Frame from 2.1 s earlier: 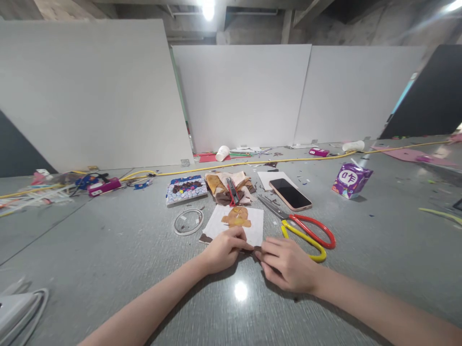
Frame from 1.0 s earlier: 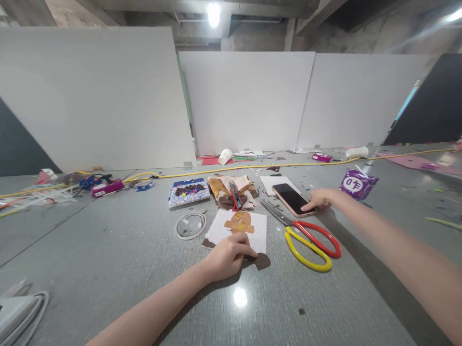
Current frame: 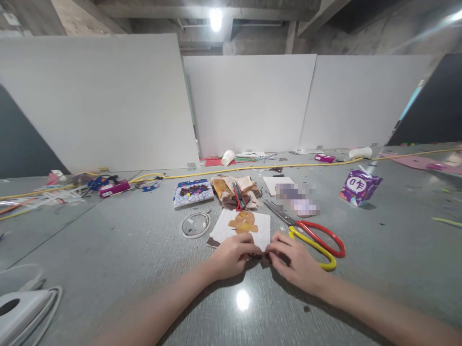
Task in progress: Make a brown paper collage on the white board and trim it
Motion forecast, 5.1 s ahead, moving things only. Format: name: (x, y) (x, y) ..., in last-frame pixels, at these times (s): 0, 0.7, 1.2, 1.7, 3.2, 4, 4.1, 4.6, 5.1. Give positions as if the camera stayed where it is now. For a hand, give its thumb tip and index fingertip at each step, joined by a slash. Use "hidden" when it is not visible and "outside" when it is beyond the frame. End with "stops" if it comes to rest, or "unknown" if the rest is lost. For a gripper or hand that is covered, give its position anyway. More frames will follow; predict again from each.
smartphone in a pink case: (297, 200) (297, 200) (297, 200) (294, 197) (277, 252) stops
left hand: (244, 255)/(264, 258) (243, 255)/(263, 260) (242, 256)/(264, 261) (243, 257)/(264, 261) (260, 243)/(265, 234) stops
right hand: (272, 250)/(267, 257) (318, 200)/(308, 201) (312, 200)/(309, 192) (286, 203)/(297, 185) (279, 227)/(269, 198) (278, 225)/(268, 205) stops

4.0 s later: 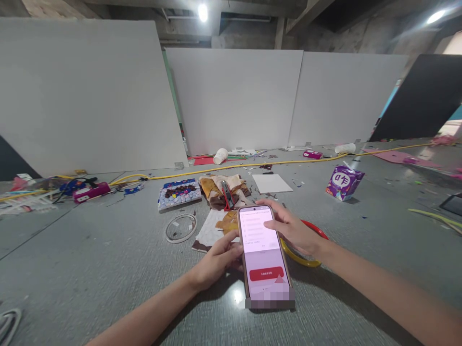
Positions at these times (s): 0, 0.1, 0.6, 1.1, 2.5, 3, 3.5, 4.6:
smartphone in a pink case: (264, 255) (264, 255) (264, 255) (264, 255) (254, 238) hidden hidden (276, 193)
large scissors with red and yellow handles: (307, 244) (307, 244) (307, 244) (307, 244) (307, 244) (307, 244) (307, 244) (285, 228)
left hand: (246, 247)/(252, 235) (246, 247)/(252, 235) (246, 247)/(252, 235) (247, 247)/(253, 235) (240, 234)/(244, 224) (231, 225)/(233, 226) (232, 230)/(236, 230) (242, 270)/(254, 265)
right hand: (265, 225)/(255, 205) (265, 223)/(256, 205) (264, 221)/(255, 205) (263, 224)/(256, 205) (262, 215)/(249, 221) unknown

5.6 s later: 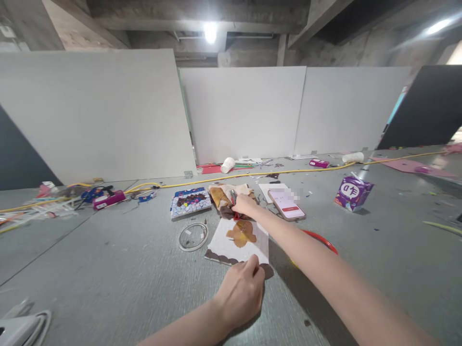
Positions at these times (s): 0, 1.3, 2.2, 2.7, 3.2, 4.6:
large scissors with red and yellow handles: (314, 241) (247, 202) (244, 206) stops
red and black utility knife: (235, 203) (249, 184) (282, 233) (281, 236) (282, 238) hidden
right hand: (232, 205)/(235, 200) (254, 204)/(257, 197) (284, 235)/(279, 231) (280, 234)/(282, 242) (282, 231)/(278, 231) unknown

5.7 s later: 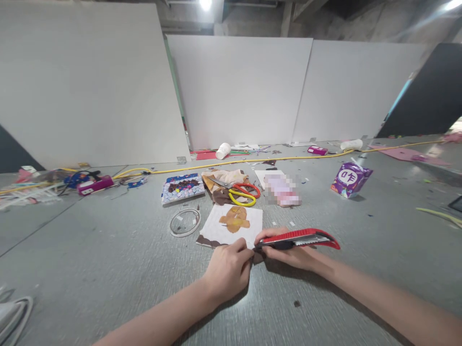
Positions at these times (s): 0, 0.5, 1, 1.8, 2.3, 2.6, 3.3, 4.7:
red and black utility knife: (297, 239) (299, 231) (301, 227) (296, 234) (297, 235) (298, 233) (296, 235) (298, 238)
right hand: (264, 250)/(256, 249) (265, 242)/(258, 240) (266, 234)/(260, 232) (265, 248)/(257, 246) (264, 247)/(256, 246) (264, 246)/(257, 245) (264, 248)/(257, 248) (265, 249)/(258, 250)

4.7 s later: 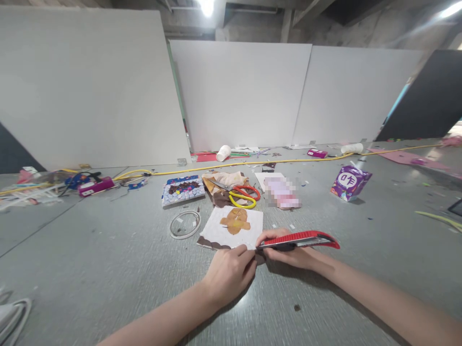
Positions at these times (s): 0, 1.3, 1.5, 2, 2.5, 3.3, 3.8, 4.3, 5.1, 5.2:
red and black utility knife: (298, 240) (302, 253) (302, 244) (302, 249) (300, 235) (300, 234) (297, 231) (287, 229) stops
right hand: (265, 251)/(258, 252) (266, 254)/(257, 255) (266, 253)/(260, 253) (267, 254)/(259, 255) (266, 245)/(261, 242) (263, 239)/(260, 240) (263, 242)/(258, 238) (262, 253)/(255, 251) (262, 253)/(255, 253) (262, 254)/(254, 255)

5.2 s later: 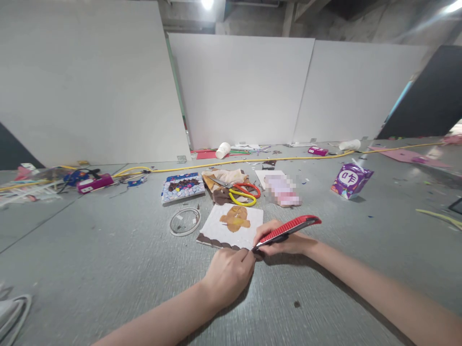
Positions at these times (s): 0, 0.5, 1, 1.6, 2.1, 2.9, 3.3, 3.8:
red and black utility knife: (287, 229) (288, 225) (284, 225) (281, 229) (281, 228) (287, 216) (286, 217) (287, 228)
left hand: (250, 258)/(248, 267) (249, 257)/(251, 260) (241, 253)/(244, 252) (239, 248)/(241, 250) (239, 249)/(242, 251) (244, 253)/(249, 255) (248, 257)/(257, 255) (244, 251)/(251, 254)
right hand: (262, 252)/(254, 252) (261, 246)/(254, 244) (257, 248)/(253, 247) (257, 255)/(251, 254) (256, 254)/(251, 251) (259, 234)/(257, 233) (258, 236)/(255, 234) (257, 251)/(253, 251)

